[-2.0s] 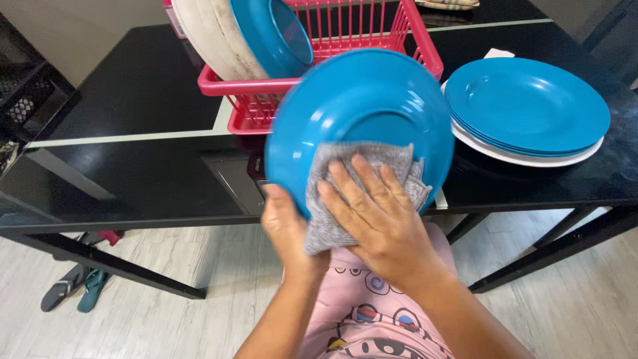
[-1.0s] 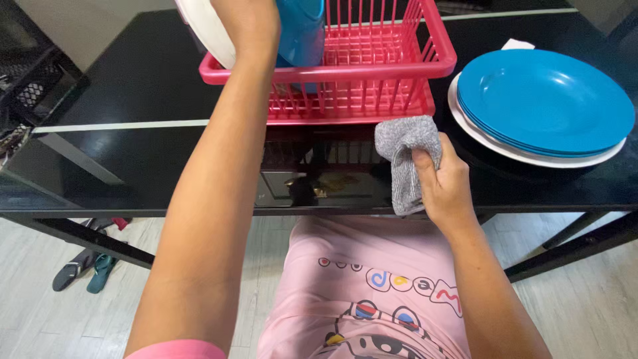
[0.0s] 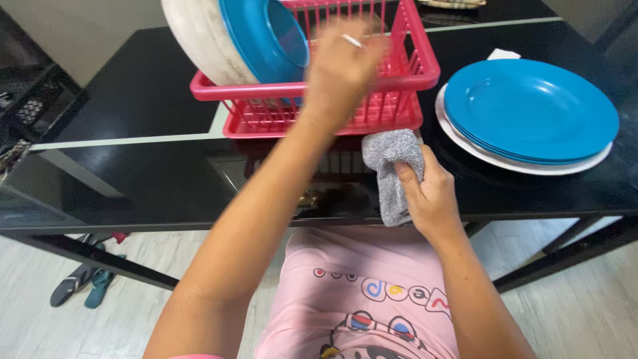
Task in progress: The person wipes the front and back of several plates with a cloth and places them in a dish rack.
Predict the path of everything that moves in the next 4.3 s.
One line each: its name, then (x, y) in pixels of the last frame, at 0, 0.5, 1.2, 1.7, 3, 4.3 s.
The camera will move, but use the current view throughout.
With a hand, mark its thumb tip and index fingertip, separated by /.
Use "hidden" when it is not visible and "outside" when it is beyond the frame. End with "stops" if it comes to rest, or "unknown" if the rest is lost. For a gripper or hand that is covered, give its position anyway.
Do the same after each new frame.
blue plastic plate: (530, 108) (535, 106) (540, 95) (513, 69) (405, 258) (405, 247)
gray cloth: (393, 172) (398, 209) (402, 218) (404, 224) (378, 212) (399, 159)
left hand: (372, 57)/(380, 43) (481, 111)/(467, 99) (477, 68)/(465, 40) (438, 40)/(424, 9) (313, 257)/(338, 237) (340, 253)/(350, 240)
right hand: (397, 162)/(403, 156) (402, 170)/(400, 158) (399, 177)/(401, 170) (418, 235)/(422, 202) (346, 257)/(359, 199) (378, 159)/(407, 148)

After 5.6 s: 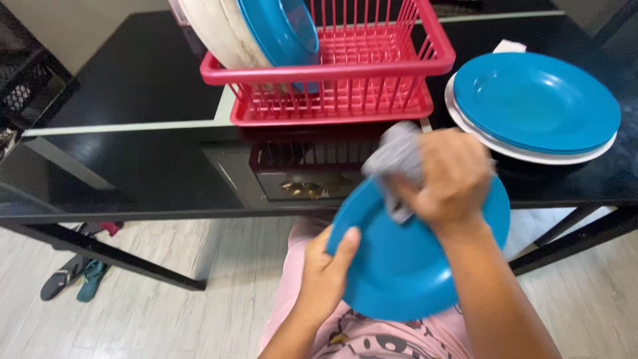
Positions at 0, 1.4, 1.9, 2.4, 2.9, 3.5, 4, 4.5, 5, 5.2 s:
blue plastic plate: (417, 237) (346, 183) (333, 172) (379, 204) (413, 219) (411, 221) (392, 214) (391, 217) (401, 229) (410, 242)
gray cloth: (397, 165) (408, 193) (384, 210) (450, 177) (371, 190) (397, 167) (362, 217) (362, 220) (368, 216) (390, 227)
left hand: (361, 233)/(369, 233) (247, 225)/(278, 199) (235, 219)/(264, 189) (287, 225)/(298, 197) (320, 228)/(351, 225) (328, 230)/(355, 227) (330, 224)/(330, 213) (323, 228)/(325, 214) (325, 247)/(338, 242) (314, 258)/(347, 267)
right hand: (376, 173)/(415, 149) (380, 227)/(379, 179) (365, 261)/(352, 210) (440, 170)/(468, 122) (352, 229)/(331, 196) (368, 194)/(386, 146) (333, 278)/(321, 226) (327, 298)/(311, 246) (334, 282)/(327, 229) (369, 238)/(365, 198)

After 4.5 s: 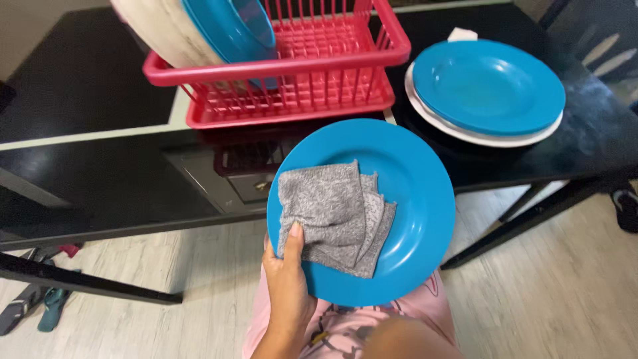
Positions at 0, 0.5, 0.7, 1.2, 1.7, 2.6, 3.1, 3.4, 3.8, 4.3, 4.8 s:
blue plastic plate: (361, 211) (372, 222) (381, 234) (378, 230) (373, 226) (349, 213) (325, 193) (341, 196) (303, 178) (360, 218) (368, 207)
gray cloth: (333, 216) (335, 213) (359, 222) (380, 171) (327, 180) (401, 149) (324, 205) (357, 156) (382, 178) (419, 178) (327, 191)
left hand: (293, 228)/(295, 214) (297, 247)/(311, 241) (286, 260)/(322, 265) (291, 262)/(325, 256) (294, 258)/(315, 275) (277, 232)/(295, 212) (232, 228)/(262, 203) (242, 228)/(270, 202) (206, 226)/(231, 192) (260, 224)/(288, 195) (264, 229)/(303, 208)
right hand: (300, 301)/(278, 250) (306, 284)/(294, 231) (340, 235)/(333, 195) (355, 177)/(366, 136) (317, 201)/(309, 176) (404, 127)/(425, 109) (290, 263)/(275, 215) (320, 193)/(315, 145) (350, 217)/(348, 170) (406, 168)/(404, 126) (316, 215)/(291, 185)

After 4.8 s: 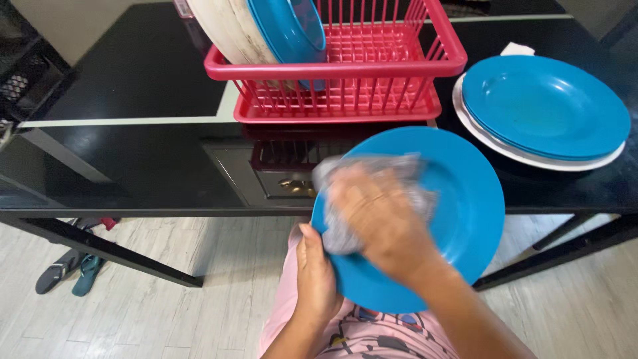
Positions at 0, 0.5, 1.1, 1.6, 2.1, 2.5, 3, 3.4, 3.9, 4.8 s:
blue plastic plate: (408, 218) (406, 220) (391, 211) (392, 211) (400, 220) (363, 203) (404, 221) (357, 189) (390, 188) (408, 192)
gray cloth: (371, 197) (417, 160) (381, 197) (415, 167) (350, 175) (415, 167) (435, 159) (382, 207) (478, 165) (445, 217)
left hand: (302, 228)/(340, 212) (305, 235)/(341, 214) (287, 227)/(320, 209) (281, 224)/(317, 208) (305, 228)/(341, 231) (269, 230)/(304, 206) (303, 236)/(335, 220) (253, 218)/(287, 192) (283, 199)/(301, 178) (313, 231)/(346, 238)
right hand: (356, 220)/(337, 188) (357, 200)/(384, 141) (341, 238)/(351, 180) (361, 206)/(379, 143) (315, 212)/(326, 150) (397, 178)/(420, 120) (401, 160)/(441, 102) (352, 253)/(348, 196) (465, 155)/(491, 118) (470, 231)/(483, 175)

